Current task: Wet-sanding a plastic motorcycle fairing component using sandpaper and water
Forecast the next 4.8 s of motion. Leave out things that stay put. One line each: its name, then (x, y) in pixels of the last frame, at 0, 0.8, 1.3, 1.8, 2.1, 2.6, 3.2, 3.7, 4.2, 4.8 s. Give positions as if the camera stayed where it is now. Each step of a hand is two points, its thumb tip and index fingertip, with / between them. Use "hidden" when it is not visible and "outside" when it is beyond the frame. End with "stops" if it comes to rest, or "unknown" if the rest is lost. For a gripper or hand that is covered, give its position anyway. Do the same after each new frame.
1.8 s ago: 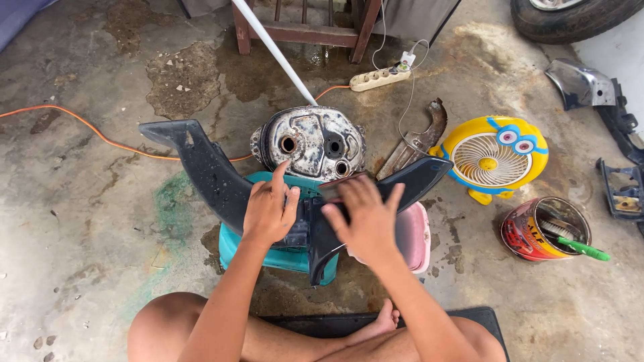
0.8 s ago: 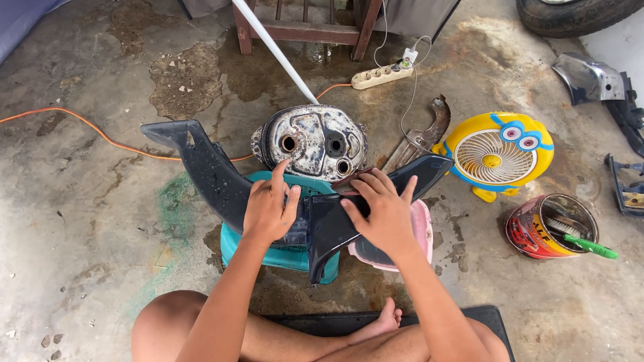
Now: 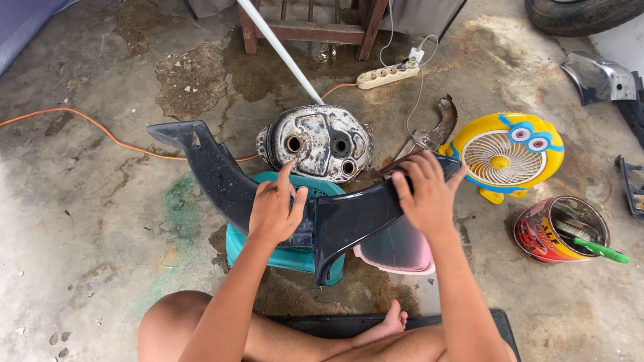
folded reddish-brown sandpaper: (411, 167) (465, 161) (429, 151) (337, 191) (328, 195) (352, 200) (362, 201) (365, 195) (330, 208) (354, 195)
left hand: (302, 189)/(293, 162) (306, 189)/(293, 162) (307, 188)/(295, 162) (304, 187)/(292, 162) (301, 193)/(296, 169) (307, 209)/(301, 204) (304, 209)/(298, 206) (304, 208)/(299, 206) (295, 199)/(297, 204) (295, 202)/(299, 206)
right hand: (395, 173)/(400, 166) (433, 166)/(461, 159) (397, 169)/(420, 148) (311, 233)/(326, 191) (307, 237)/(315, 197) (342, 220)/(341, 219) (351, 225)/(348, 201) (347, 215)/(352, 197) (299, 246)/(308, 212) (322, 224)/(342, 189)

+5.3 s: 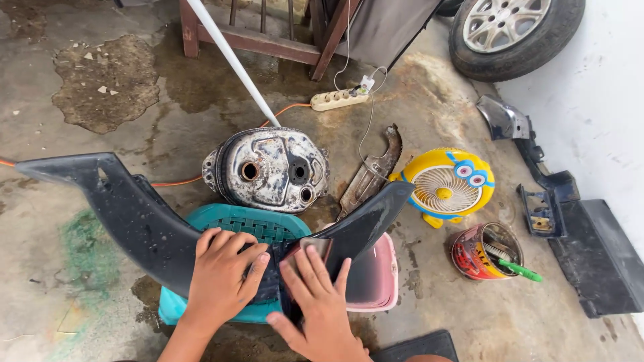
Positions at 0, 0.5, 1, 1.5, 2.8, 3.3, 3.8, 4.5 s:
folded reddish-brown sandpaper: (309, 254) (312, 247) (351, 235) (366, 226) (305, 255) (301, 254) (336, 240) (305, 253)
right hand: (269, 313)/(282, 263) (283, 296)/(290, 256) (327, 264)/(331, 237) (339, 245)/(352, 221) (259, 315)/(278, 264) (260, 317)/(274, 265) (301, 279)/(311, 245) (268, 312)/(277, 268)

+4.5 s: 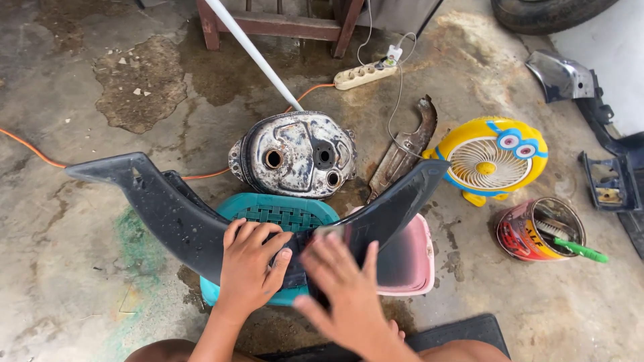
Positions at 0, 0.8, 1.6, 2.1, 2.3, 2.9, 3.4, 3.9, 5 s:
folded reddish-brown sandpaper: (328, 240) (337, 237) (332, 241) (370, 217) (332, 246) (369, 220) (361, 225) (325, 244) (392, 210)
right hand: (293, 299)/(301, 256) (309, 290)/(311, 251) (303, 298)/(305, 253) (339, 249)/(350, 213) (292, 307)/(306, 251) (341, 248)/(352, 213) (323, 259)/(338, 221) (288, 305)/(297, 253) (369, 234)/(375, 203)

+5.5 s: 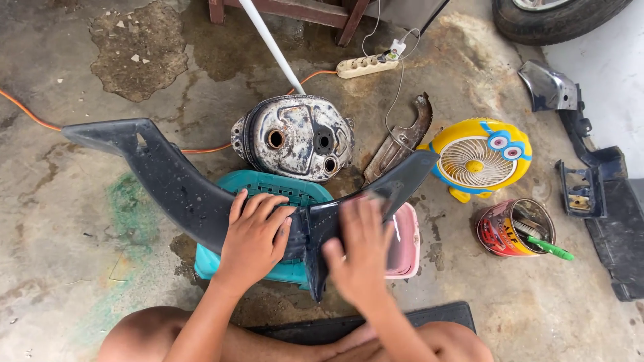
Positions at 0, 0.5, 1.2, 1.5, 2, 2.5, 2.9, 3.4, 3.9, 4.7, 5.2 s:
folded reddish-brown sandpaper: (364, 207) (335, 216) (335, 212) (338, 212) (365, 200) (359, 205) (351, 213) (341, 214) (383, 198) (378, 196) (359, 206)
right hand: (329, 241)/(348, 202) (293, 273)/(310, 221) (298, 265)/(309, 219) (300, 261)/(312, 216) (332, 230)/(343, 197) (321, 242)/(336, 203) (310, 249)/(328, 210) (304, 258)/(317, 221) (341, 223)/(362, 198) (353, 220)/(370, 188) (320, 238)/(347, 199)

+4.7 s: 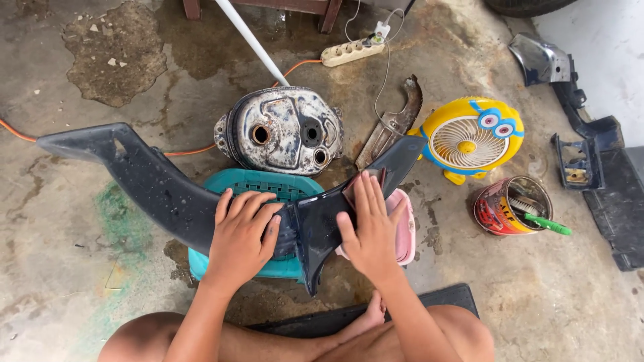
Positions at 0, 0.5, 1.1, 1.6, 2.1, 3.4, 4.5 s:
folded reddish-brown sandpaper: (365, 186) (346, 198) (341, 200) (370, 188) (371, 189) (381, 183) (327, 217)
right hand: (341, 212)/(357, 178) (309, 234)/(333, 192) (308, 236)/(329, 194) (338, 210)/(361, 180) (333, 214)/(363, 180) (346, 206)/(374, 174) (298, 275)/(314, 219)

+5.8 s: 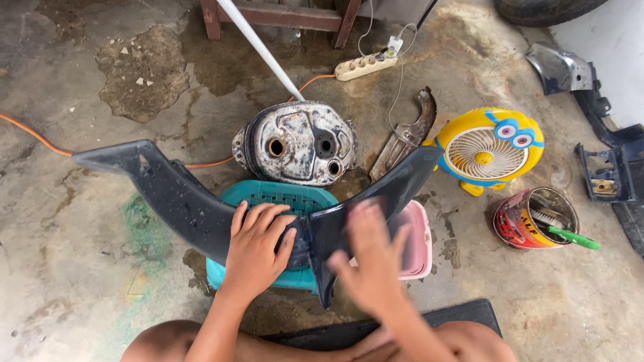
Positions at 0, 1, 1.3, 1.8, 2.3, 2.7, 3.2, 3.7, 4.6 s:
folded reddish-brown sandpaper: (365, 211) (386, 199) (351, 217) (376, 202) (387, 198) (380, 203) (390, 197) (394, 197) (395, 190)
right hand: (333, 255)/(355, 208) (351, 235)/(374, 194) (325, 268)/(340, 217) (348, 240)/(364, 199) (359, 230)/(373, 195) (351, 240)/(368, 199) (360, 229)/(378, 194) (362, 228)/(382, 190) (367, 217)/(384, 184)

